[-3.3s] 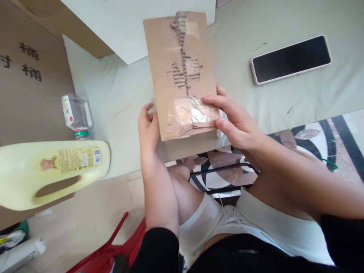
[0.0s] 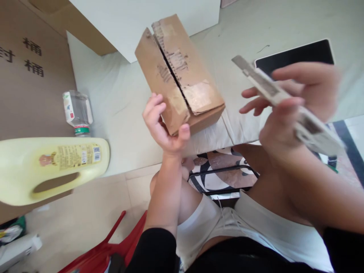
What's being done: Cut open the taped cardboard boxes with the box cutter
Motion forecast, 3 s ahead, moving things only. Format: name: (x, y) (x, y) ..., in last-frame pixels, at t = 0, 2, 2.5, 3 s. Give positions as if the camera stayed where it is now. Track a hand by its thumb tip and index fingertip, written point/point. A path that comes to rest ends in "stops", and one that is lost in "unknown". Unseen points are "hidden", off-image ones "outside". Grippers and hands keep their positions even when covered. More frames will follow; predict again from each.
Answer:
small brown cardboard box with torn patches: (179, 76) (196, 85) (174, 99) (164, 90)
right hand: (231, 118)/(220, 102) (257, 87)/(246, 90) (252, 77)/(240, 97) (233, 90)/(232, 103)

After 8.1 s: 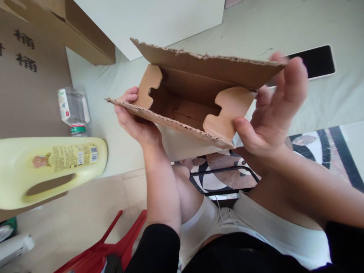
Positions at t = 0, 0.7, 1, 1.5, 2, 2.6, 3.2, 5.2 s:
small brown cardboard box with taped seam: (196, 97) (189, 107) (193, 106) (196, 106) (193, 109) (195, 108) (195, 107) (196, 112)
left hand: (104, 106)/(136, 103) (136, 95)/(131, 88) (139, 95)/(140, 86) (139, 104)/(146, 91) (143, 102)/(148, 93) (141, 102)/(144, 89) (140, 104)/(147, 89) (147, 104)/(151, 90)
right hand: (234, 124)/(273, 68) (231, 141)/(223, 111) (230, 138)/(219, 120) (236, 136)/(243, 93) (237, 137)/(228, 106) (244, 127)/(230, 107) (243, 128)/(228, 109) unknown

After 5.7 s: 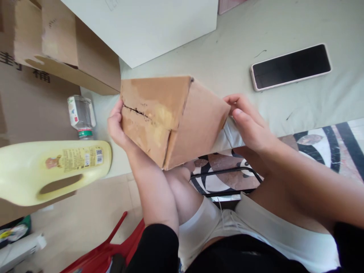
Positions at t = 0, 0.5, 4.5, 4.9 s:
small brown cardboard box with taped seam: (173, 121) (196, 76) (187, 93) (185, 94)
right hand: (231, 110)/(218, 107) (220, 134)/(211, 99) unknown

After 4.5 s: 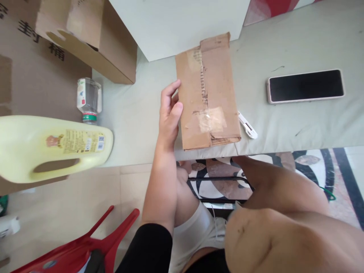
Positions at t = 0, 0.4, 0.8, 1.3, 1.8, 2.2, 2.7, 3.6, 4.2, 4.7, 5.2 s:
small brown cardboard box with taped seam: (208, 93) (207, 92) (208, 90) (213, 83) (219, 81) (219, 80) (218, 78) (273, 116) (283, 119) (284, 122) hidden
white box cutter: (247, 126) (247, 126) (239, 113) (257, 89) (301, 85) (317, 116) (281, 122) outside outside outside (277, 114)
left hand: (178, 107)/(179, 84) (186, 115)/(184, 85) (184, 110)/(188, 91) (197, 121)/(203, 96) (217, 136)/(224, 114) (218, 135)/(222, 114) (218, 135)/(224, 114) (274, 182)/(266, 153) (285, 192)/(270, 150) (286, 185)/(261, 140) unknown

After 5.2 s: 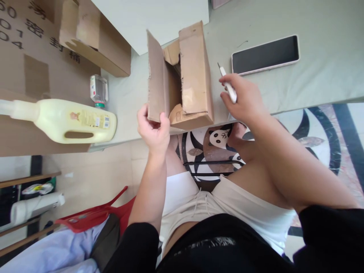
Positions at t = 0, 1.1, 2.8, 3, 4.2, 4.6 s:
small brown cardboard box with taped seam: hidden (165, 85) (176, 114) (163, 109) hidden outside
white box cutter: (228, 84) (217, 94) stops
right hand: (222, 96)/(218, 81) (191, 125)/(188, 106) (216, 84)/(217, 97) (217, 86)/(217, 81) unknown

